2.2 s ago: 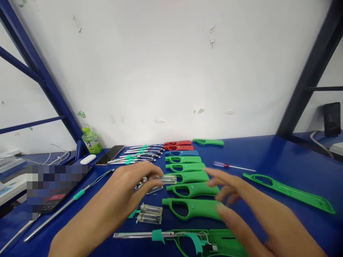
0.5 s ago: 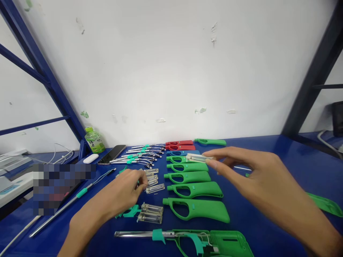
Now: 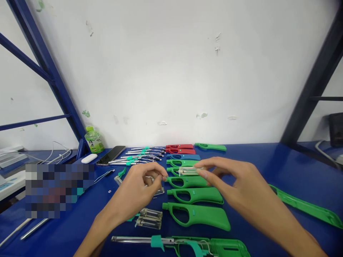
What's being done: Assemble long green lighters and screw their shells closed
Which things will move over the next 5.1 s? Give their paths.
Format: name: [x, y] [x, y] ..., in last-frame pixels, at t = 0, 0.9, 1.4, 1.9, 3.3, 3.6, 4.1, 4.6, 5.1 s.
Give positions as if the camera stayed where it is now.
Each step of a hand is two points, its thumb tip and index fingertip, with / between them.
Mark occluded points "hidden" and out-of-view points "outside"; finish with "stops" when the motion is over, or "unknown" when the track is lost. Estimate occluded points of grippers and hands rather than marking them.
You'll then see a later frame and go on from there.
clear plastic gas tank: [190, 171] [186, 175] [188, 173] [187, 175] [188, 177] [188, 177] [184, 179] [181, 185] [206, 184]
small white valve lever: [166, 176] [173, 177] [176, 174] [174, 176] [179, 178] [180, 177] [177, 179] [174, 185] [200, 180]
left hand: [166, 176]/[167, 180] [176, 173]/[175, 176] [176, 169]/[175, 170] [175, 168]/[172, 171] [181, 169]/[175, 188] [181, 168]/[178, 188] [179, 175]/[172, 194] [177, 177]/[168, 197] [186, 183]/[178, 203]
right hand: [199, 169]/[193, 171] [193, 171]/[186, 173] [196, 166]/[190, 168] [196, 169]/[189, 169] [196, 170]/[193, 173] [196, 170]/[193, 174] [194, 182]/[186, 178] [191, 192]/[181, 183] [207, 194]/[203, 195]

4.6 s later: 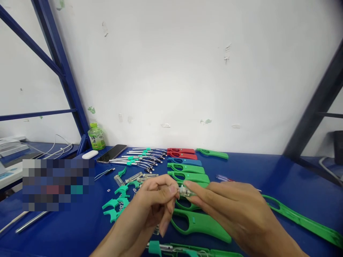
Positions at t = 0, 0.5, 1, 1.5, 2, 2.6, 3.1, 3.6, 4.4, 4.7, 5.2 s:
clear plastic gas tank: [186, 191] [212, 192] outside outside [241, 238] [231, 252] [235, 254] outside outside stops
green lighter body with metal nozzle: [181, 251] [181, 251] outside outside outside outside outside outside stops
small white valve lever: [180, 190] [205, 188] [227, 256] outside [232, 234] [214, 243] [219, 245] hidden hidden hidden hidden
left hand: [183, 183]/[173, 202] [192, 189]/[182, 209] [189, 244]/[202, 245] [193, 250]/[202, 252] [191, 245]/[207, 241] [196, 242]/[211, 245] [199, 243]/[211, 245] [197, 245]/[211, 250] [198, 249]/[214, 254] [195, 249]/[212, 256] [194, 248]/[212, 254]
right hand: [197, 199]/[186, 189] [213, 203]/[208, 203] [227, 256]/[217, 256] [223, 248]/outside [231, 248]/[228, 237] [229, 254]/[217, 237] [232, 255]/[225, 250] outside outside outside outside

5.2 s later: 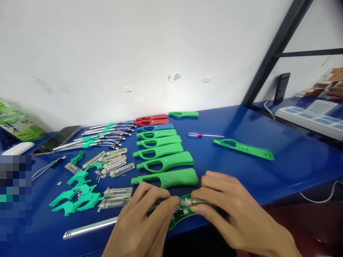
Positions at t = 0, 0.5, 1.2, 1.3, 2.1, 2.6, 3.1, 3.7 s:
right hand: [193, 203]/[191, 208] [193, 204]/[191, 209] [192, 207]/[190, 209] [192, 207]/[191, 209] [193, 207]/[193, 208] [192, 209]/[192, 209] [192, 207]/[188, 196] [190, 207]/[189, 195]

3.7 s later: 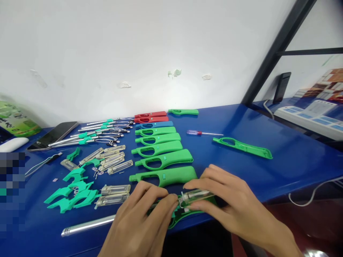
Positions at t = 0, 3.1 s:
green lighter body with metal nozzle: [173, 213] [165, 212]
left hand: [165, 203]/[179, 199] [143, 215]/[160, 201]

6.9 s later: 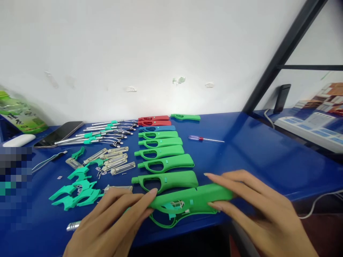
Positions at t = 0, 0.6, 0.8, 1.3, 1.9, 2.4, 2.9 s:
green lighter shell cover: [193, 199] [181, 207] [181, 208] [181, 207] [181, 207] [180, 208] [181, 210]
right hand: [215, 197]/[207, 177] [199, 212]/[196, 193] [200, 213]/[195, 193] [200, 211]/[192, 193] [199, 212]/[192, 196] [201, 211]/[191, 197] [202, 212]/[194, 194]

